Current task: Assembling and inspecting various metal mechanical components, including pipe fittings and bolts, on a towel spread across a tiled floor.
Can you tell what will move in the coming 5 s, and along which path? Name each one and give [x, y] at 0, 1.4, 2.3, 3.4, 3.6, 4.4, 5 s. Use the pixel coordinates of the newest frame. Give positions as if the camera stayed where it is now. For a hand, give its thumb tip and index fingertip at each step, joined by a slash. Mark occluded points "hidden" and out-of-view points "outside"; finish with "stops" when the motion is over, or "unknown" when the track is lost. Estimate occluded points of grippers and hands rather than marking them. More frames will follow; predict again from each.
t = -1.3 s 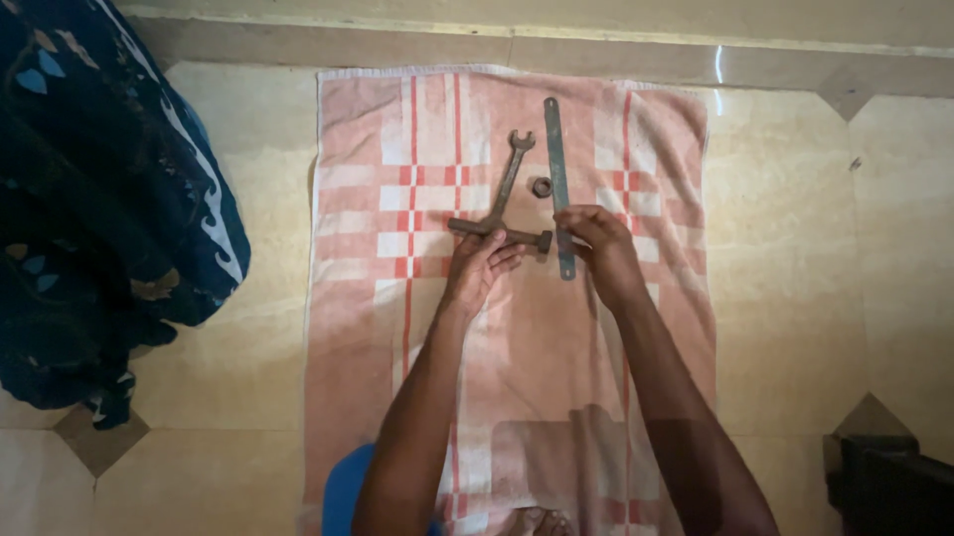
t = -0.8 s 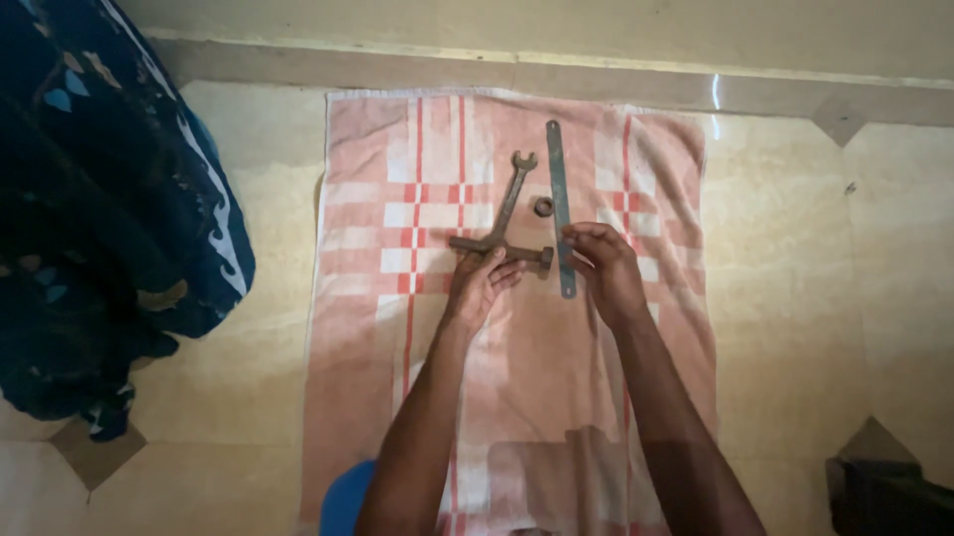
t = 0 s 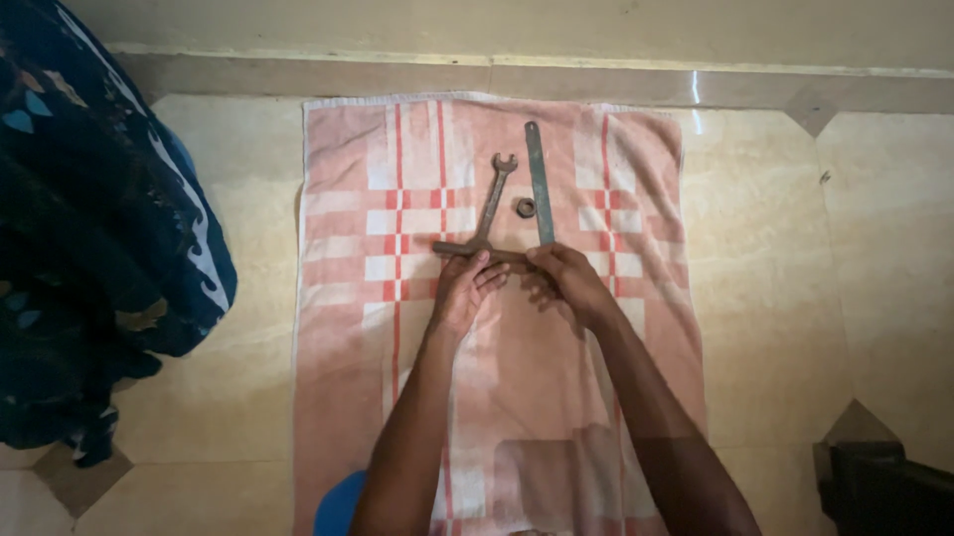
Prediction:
rusty threaded rod: [486, 253] [478, 266] [481, 262] [500, 274] [501, 280] [503, 286] [507, 279]
rusty hex nut: [534, 261] [531, 238] [525, 230] [524, 231] [530, 223] [519, 234] [511, 230]
left hand: [481, 255]/[483, 253] [474, 261]/[481, 259] [480, 269]/[491, 252] [498, 263]/[511, 260] [498, 264]/[516, 265] [503, 270]/[522, 274] [508, 266]/[521, 271]
right hand: [534, 254]/[529, 261] [529, 245]/[540, 221] [519, 277]/[517, 272] [529, 240]/[525, 229] [536, 227]/[534, 222] [520, 232]/[522, 241] [521, 225]/[525, 220]

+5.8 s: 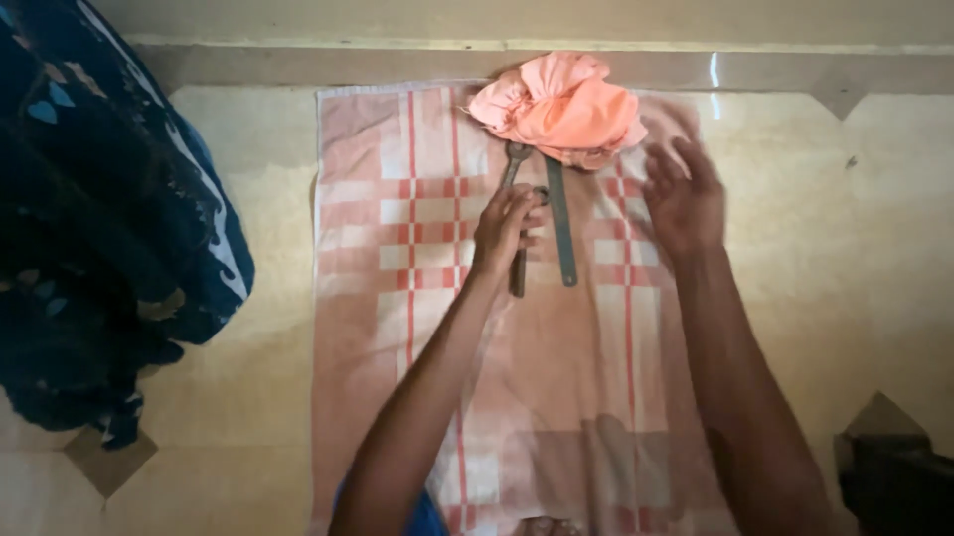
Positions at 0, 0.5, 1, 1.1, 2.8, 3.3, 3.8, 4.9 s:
rusty threaded rod: [519, 259] [519, 259] [519, 259] [519, 259] [519, 259] [519, 259] [510, 223] [483, 237]
rusty hex nut: [523, 212] [523, 209] [523, 209] [523, 209] [523, 209] [523, 209] [513, 195] [531, 244]
crumpled salmon-pink cloth: [559, 109] [561, 103] [592, 133] [627, 167] outside [521, 515] stops
left hand: [526, 196]/[529, 189] [520, 175]/[517, 165] [617, 165]/[602, 95] [577, 160]/[575, 154] outside [488, 449]/[479, 442] [514, 242]/[498, 222] [474, 244]/[475, 232]
right hand: [713, 148]/[680, 139] [585, 148]/[591, 138] [681, 95]/[654, 105] [710, 138]/[684, 123] outside [581, 520]/[580, 515] [532, 239]/[530, 239] [532, 242]/[529, 240]

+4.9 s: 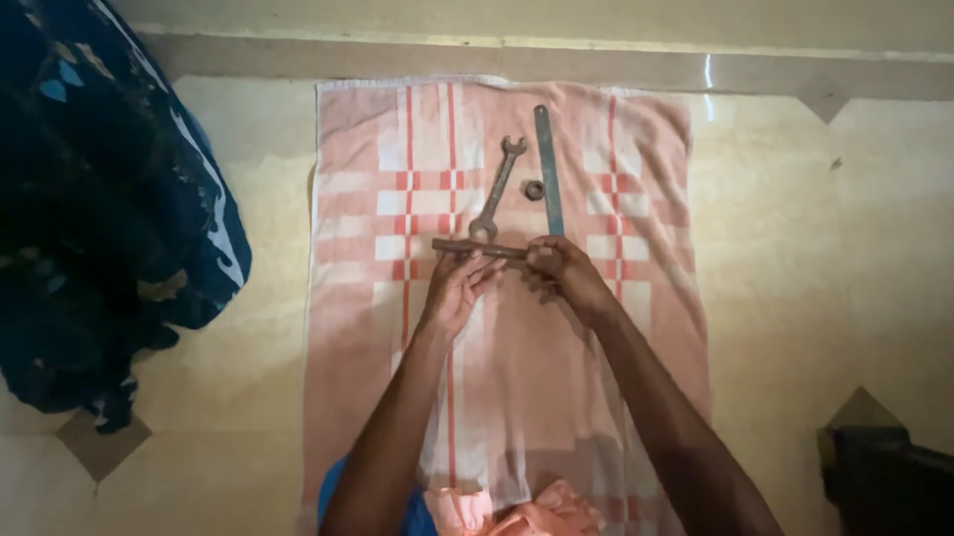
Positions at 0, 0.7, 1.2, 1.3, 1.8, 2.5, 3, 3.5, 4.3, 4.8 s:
rusty threaded rod: [484, 249] [483, 272] [489, 272] [490, 270] [485, 264] [477, 242] [510, 237] [535, 242] [554, 217] [545, 214]
rusty hex nut: [534, 258] [520, 260] [520, 260] [520, 260] hidden hidden hidden hidden [577, 267] [574, 272]
double open-ended wrench: [498, 189] [498, 189] [498, 189] [498, 189] [498, 189] [498, 189] [498, 189] [504, 193] [513, 193] [512, 245]
left hand: [475, 257]/[476, 245] [474, 261]/[475, 264] [481, 263]/[488, 262] [482, 262]/[487, 261] [476, 259]/[485, 258] [478, 235]/[486, 236] [513, 229]/[506, 229] [501, 235]/[499, 232] [503, 167]/[507, 177] [518, 218]/[526, 226]
right hand: [536, 257]/[533, 254] [559, 250]/[564, 231] [546, 246]/[549, 240] [531, 249]/[532, 245] [494, 227]/[497, 217] [510, 263]/[517, 255] [524, 233]/[521, 251] [546, 256]/[541, 255] [557, 235]/[557, 236] [553, 238]/[551, 236]

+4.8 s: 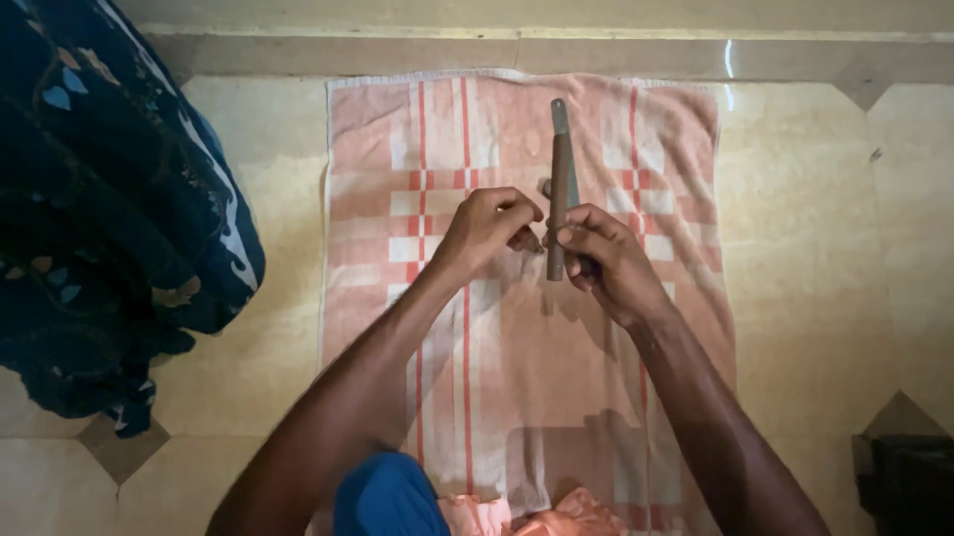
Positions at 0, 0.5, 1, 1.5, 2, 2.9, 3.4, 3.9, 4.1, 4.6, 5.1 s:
rusty threaded rod: [558, 207] [562, 210] [555, 192] [557, 205] [575, 186] [578, 195] [573, 191] [570, 188] [569, 187] [578, 191] [576, 193]
rusty hex nut: [587, 266] [607, 253] [625, 240] [617, 222] [623, 218] [624, 223] [622, 208] [621, 193] [623, 189] [625, 195] [624, 199]
double open-ended wrench: [525, 238] [537, 231] [551, 224] [557, 230] [555, 237] [549, 243] [553, 239] stops
left hand: [530, 210]/[538, 219] [567, 201]/[573, 197] [556, 194]/[562, 199] [567, 210]/[572, 201] [570, 207]/[566, 187] [563, 217]/[565, 187] [559, 210]/[569, 177] [557, 205]/[559, 180] stops
right hand: [566, 232]/[563, 229] [560, 228]/[563, 234] [622, 217]/[618, 203] [607, 179]/[605, 192] [618, 178]/[620, 189] [615, 193]/[615, 190] [607, 204]/[609, 184] [625, 202]/[636, 171] [625, 198]/[625, 176] [634, 169]/[623, 200] [654, 164]/[616, 185]

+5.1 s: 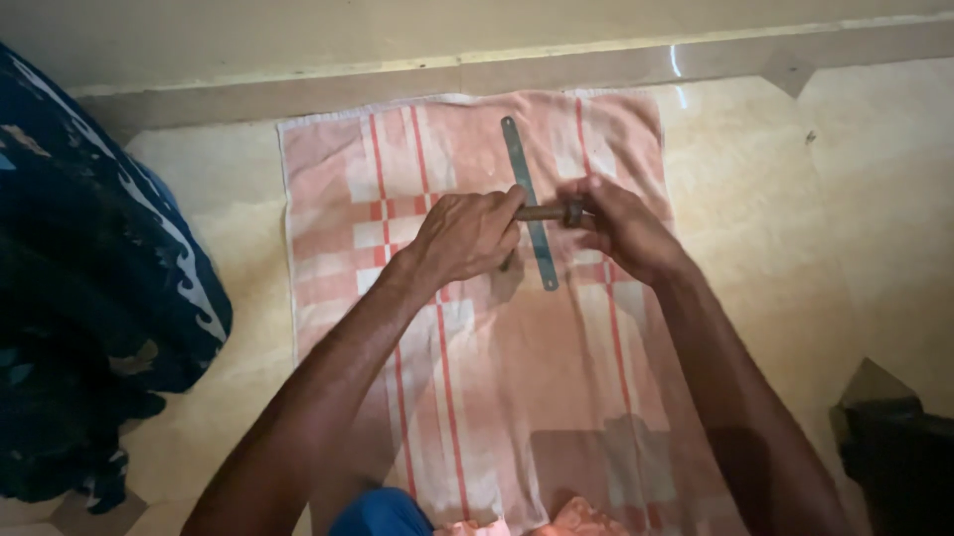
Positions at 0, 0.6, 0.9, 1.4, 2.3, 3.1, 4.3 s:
rusty hex nut: [574, 213] [568, 200] [562, 206] [567, 203] [569, 198] [555, 220] [550, 219]
right hand: [598, 176]/[566, 200] [641, 172]/[567, 157] [637, 203]/[585, 183] [633, 225]/[585, 206] [630, 242]/[583, 211] [606, 191]/[572, 212] [587, 187]/[553, 232]

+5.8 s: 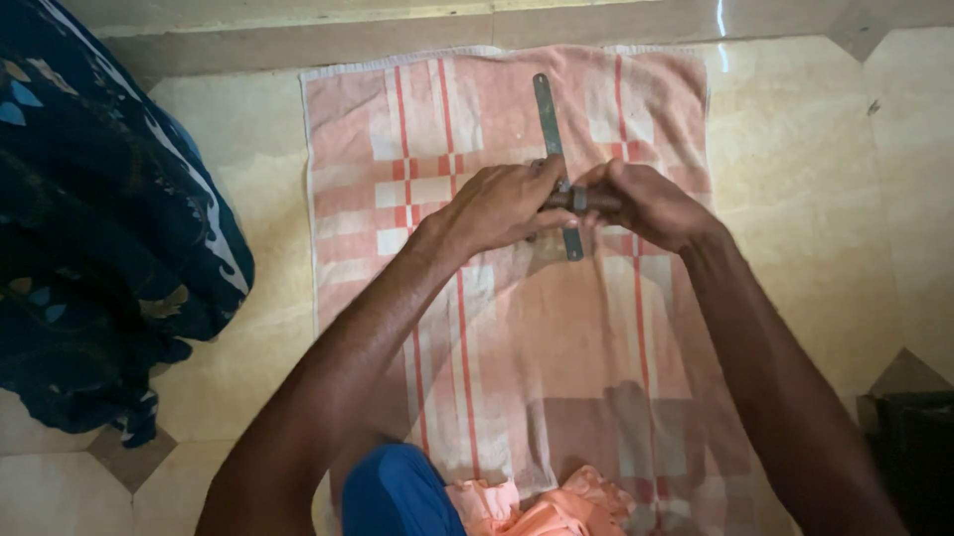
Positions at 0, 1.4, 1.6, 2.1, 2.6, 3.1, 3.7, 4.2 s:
rusty threaded rod: [560, 199] [547, 196] [548, 196] [547, 194] [546, 192] [544, 192] [532, 168] [546, 184]
rusty hex nut: [578, 198] [562, 194] [564, 194] [562, 193] [561, 189] [544, 166] [533, 168] [533, 190]
double open-ended wrench: [531, 237] [533, 235] [534, 234] [533, 234] [533, 234] [530, 208] [531, 206] [535, 217]
left hand: [571, 222]/[550, 181] [561, 224]/[541, 176] [563, 224]/[540, 179] [563, 222]/[542, 179] [563, 221]/[541, 175] [529, 186]/[529, 187] [544, 193]/[526, 195] [507, 174]/[538, 181]
right hand: [617, 161]/[578, 190] [574, 183]/[565, 158] [577, 186]/[568, 145] [572, 182]/[567, 142] [575, 180]/[570, 141] [562, 160]/[558, 146] [550, 163]/[531, 161] [551, 199]/[526, 168]

